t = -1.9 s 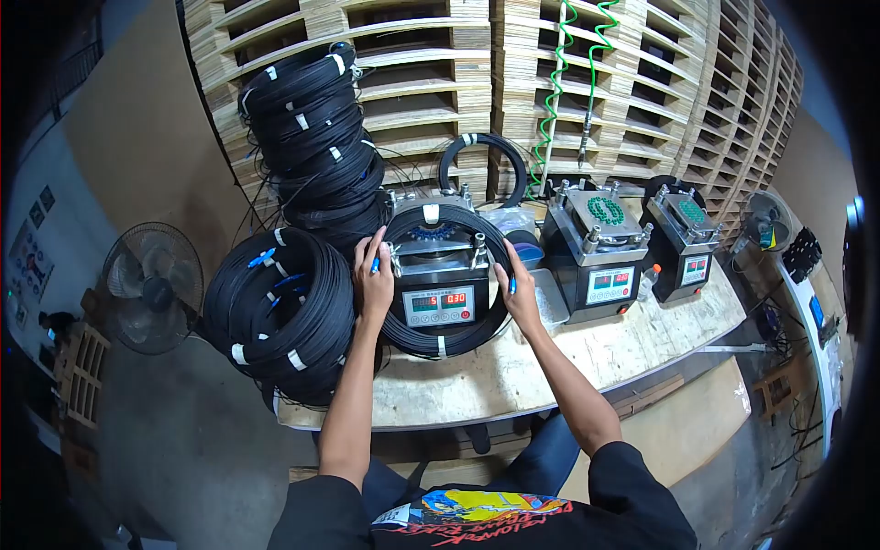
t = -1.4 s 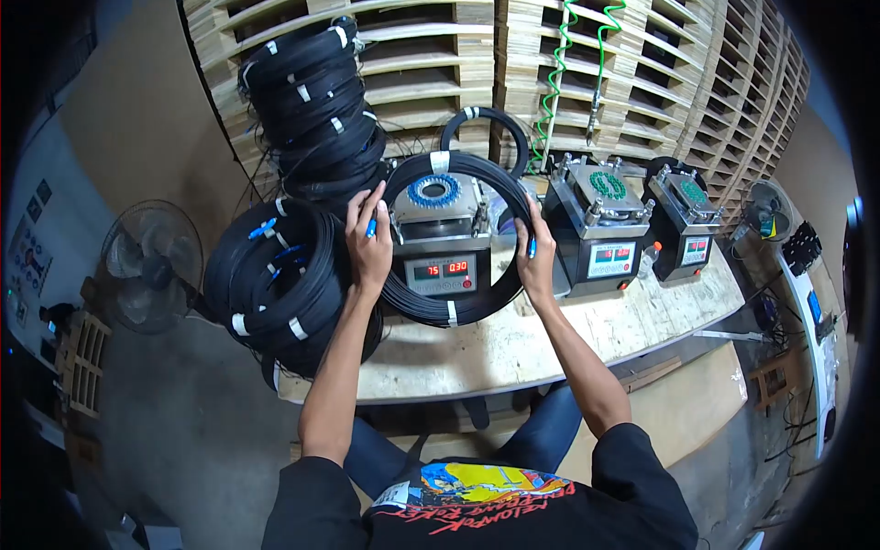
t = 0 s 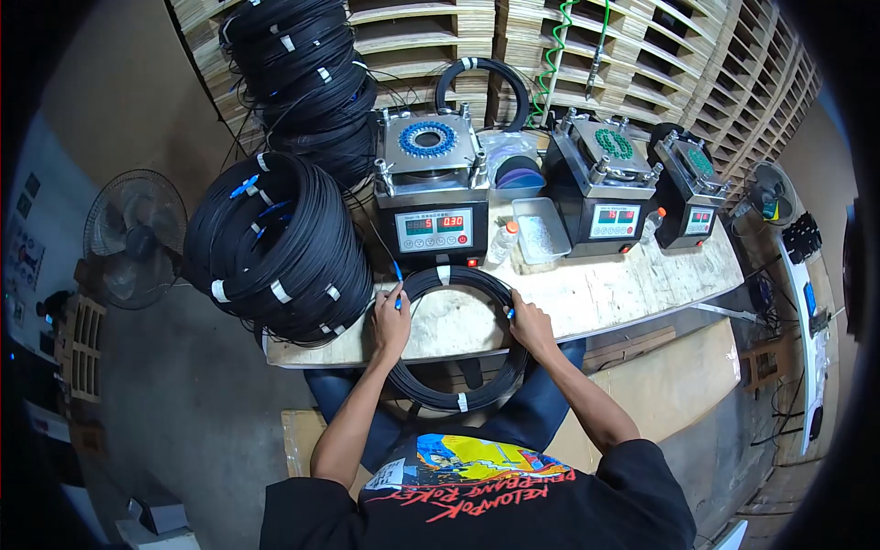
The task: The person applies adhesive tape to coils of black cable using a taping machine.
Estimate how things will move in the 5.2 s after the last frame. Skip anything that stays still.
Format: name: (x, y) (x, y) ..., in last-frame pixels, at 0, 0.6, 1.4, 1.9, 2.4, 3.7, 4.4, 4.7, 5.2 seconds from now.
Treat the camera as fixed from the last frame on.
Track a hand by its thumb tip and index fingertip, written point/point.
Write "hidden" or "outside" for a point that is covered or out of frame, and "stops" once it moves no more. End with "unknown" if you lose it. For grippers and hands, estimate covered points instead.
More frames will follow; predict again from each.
square metal fixture plate with blue ring: (428, 140) (428, 140) (429, 132) (429, 129) (425, 125) (386, 99) stops
left hand: (405, 295)/(400, 287) (395, 212)/(399, 202) (402, 120)/(388, 122) (425, 134)/(392, 127) (421, 166)/(404, 139) (371, 129)/(368, 119) (371, 133)/(355, 118) (378, 122)/(344, 105) (380, 133)/(365, 109)
right hand: (508, 313)/(516, 293) (514, 226)/(503, 205) (465, 118)/(473, 105) (470, 121)/(465, 114) (464, 110)/(461, 102) (462, 121)/(452, 110) (476, 133)/(464, 123) (475, 134)/(462, 122) (567, 82)/(561, 79)

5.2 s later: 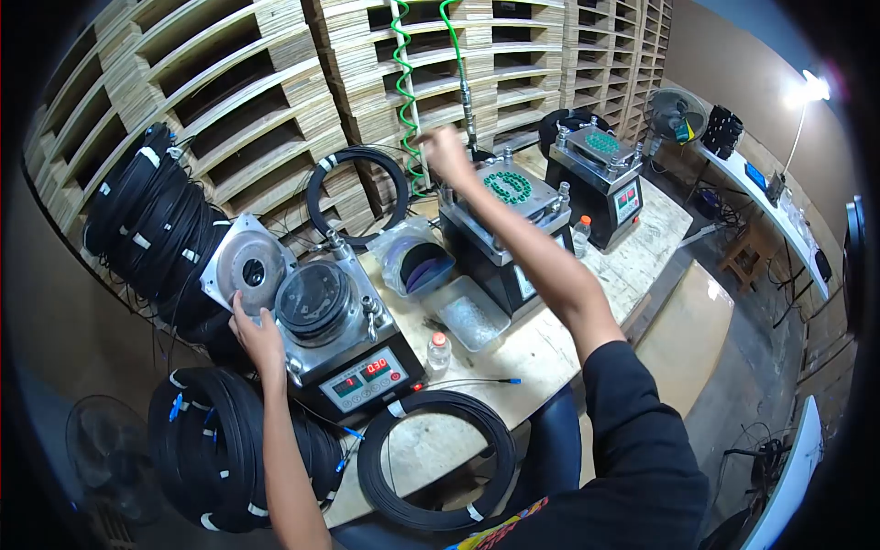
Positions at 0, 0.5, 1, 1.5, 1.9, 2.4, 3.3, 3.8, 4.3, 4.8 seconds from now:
metal spray gun on green coiled hose: (470, 121) (458, 122) (469, 113) (422, 184) (338, 249) (293, 265) (334, 245) (334, 252) (348, 246) (330, 257)
left hand: (262, 310)/(236, 291) (259, 314)/(236, 291) (259, 316)/(235, 291) (257, 321)/(228, 292) (258, 323)/(227, 295) (256, 323)/(224, 296) (250, 319)/(223, 300) (316, 334)/(311, 313) (312, 328)/(321, 304) (271, 301)/(264, 279)
right hand: (427, 146)/(419, 146) (459, 116)/(441, 110) (460, 110)/(472, 97) (415, 186)/(400, 170) (340, 236)/(330, 199) (302, 249)/(294, 223) (334, 230)/(331, 207) (334, 230)/(328, 217) (345, 231)/(342, 219) (329, 241)/(329, 221)

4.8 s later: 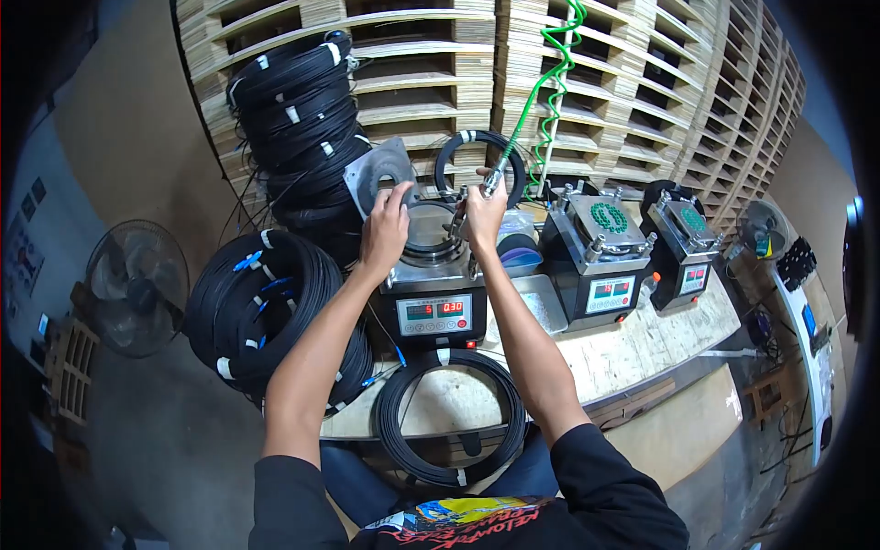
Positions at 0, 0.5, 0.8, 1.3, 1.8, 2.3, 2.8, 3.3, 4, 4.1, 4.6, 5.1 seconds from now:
metal spray gun on green coiled hose: (483, 194) (484, 192) (503, 173) (527, 200) (531, 199) (533, 202) (567, 176) (615, 156) (589, 148) stops
small clear bottle with orange cap: (501, 324) (501, 324) (501, 324) (501, 324) (501, 324) (501, 324) (501, 324) (501, 324) (501, 324) (501, 324) (504, 321) (532, 259)
left hand: (407, 209)/(411, 189) (395, 202)/(386, 180) (401, 203)/(398, 185) (432, 247)/(433, 234) (426, 246)/(432, 229) (439, 247)/(423, 211) (438, 237)/(425, 217) (425, 224)/(423, 215) (394, 209)/(394, 203) (386, 209)/(383, 199) (372, 216)/(368, 199) (376, 216)/(370, 200)
right hand: (473, 187)/(479, 174) (467, 188)/(472, 168) (489, 163)/(495, 147) (510, 191)/(514, 173) (508, 191)/(511, 177) (511, 196)/(511, 183) (546, 165)/(543, 157) (600, 153)/(610, 144) (567, 240)/(558, 230) (546, 284)/(538, 272) (500, 332)/(513, 311) (528, 257)/(537, 255)

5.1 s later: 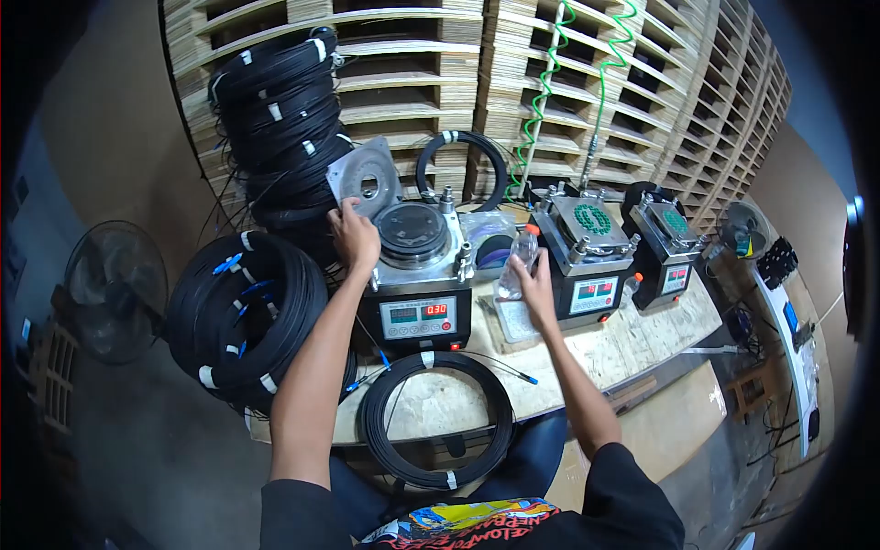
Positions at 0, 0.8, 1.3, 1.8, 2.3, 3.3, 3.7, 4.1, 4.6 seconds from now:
square metal fixture plate with blue ring: (366, 180) (364, 181) (365, 182) (364, 182) (367, 182) (365, 182) (382, 195) (409, 194) (408, 201)
small clear bottle with orange cap: (518, 261) (393, 207) (427, 211) (443, 193) (484, 295) (483, 320) stops
left hand: (359, 217)/(353, 201) (360, 217)/(354, 203) (359, 217)/(353, 201) (356, 217)/(345, 199) (355, 215)/(342, 201) (357, 218)/(338, 207) (374, 212)/(365, 205) (414, 212)/(384, 202) (380, 198)/(368, 216)
right hand: (514, 259)/(523, 256) (402, 204)/(384, 196) (436, 198)/(423, 196) (442, 210)/(455, 185) (473, 306)/(485, 286) (415, 173)/(411, 173) (383, 152)/(393, 180) (433, 176)/(433, 184) (442, 192)/(435, 195)

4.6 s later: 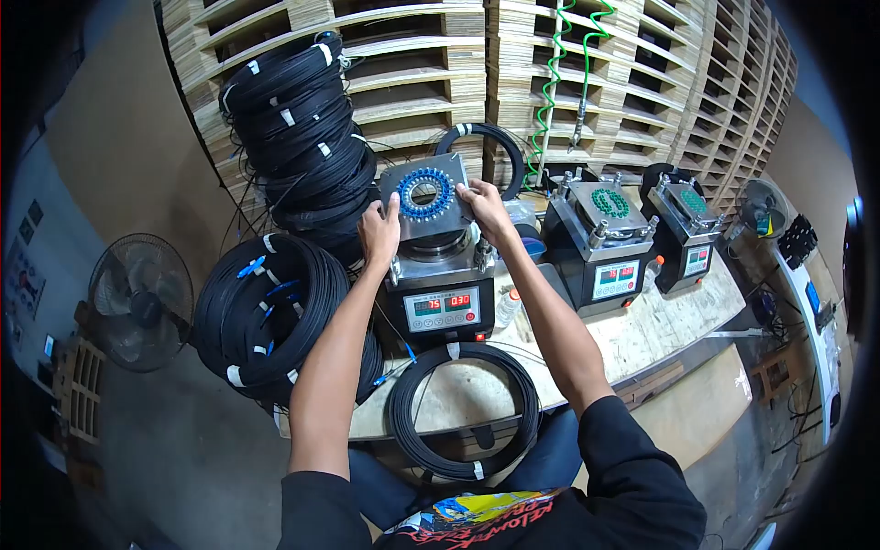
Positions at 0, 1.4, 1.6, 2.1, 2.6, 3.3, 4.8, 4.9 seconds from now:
square metal fixture plate with blue ring: (425, 195) (430, 220) stops
left hand: (398, 194)/(387, 212) (391, 214)/(384, 223) (388, 218)/(382, 225) (373, 215)/(369, 210) (411, 209)/(407, 201) (383, 186)/(369, 185) (399, 197)/(388, 168) (410, 227)/(406, 203)
right hand: (458, 184)/(451, 188) (462, 207)/(469, 211) (461, 210)/(466, 213) (486, 223)/(489, 207) (481, 222)/(487, 210) (471, 175)/(476, 176) (488, 208)/(485, 197) (502, 230)/(495, 220)

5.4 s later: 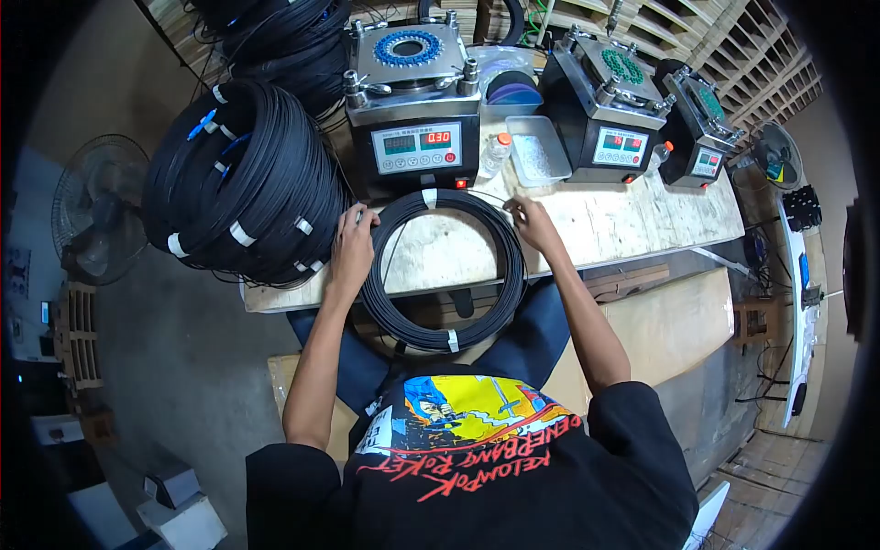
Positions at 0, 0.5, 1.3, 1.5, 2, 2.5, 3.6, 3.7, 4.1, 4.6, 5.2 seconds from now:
left hand: (367, 231)/(373, 220) (358, 232)/(366, 216) (357, 242)/(357, 237) (361, 234)/(359, 230) (413, 223)/(425, 220) (434, 227)/(435, 217) (433, 252)/(435, 244) stops
right hand: (517, 215)/(509, 207) (531, 238)/(529, 228) (496, 226)/(492, 220) (494, 230)/(488, 225) (473, 235)/(470, 224) (445, 233)/(444, 225) (529, 169)/(527, 159) (540, 161)/(539, 151) (526, 173)/(525, 164) (535, 151)/(538, 150) (508, 181)/(500, 172)

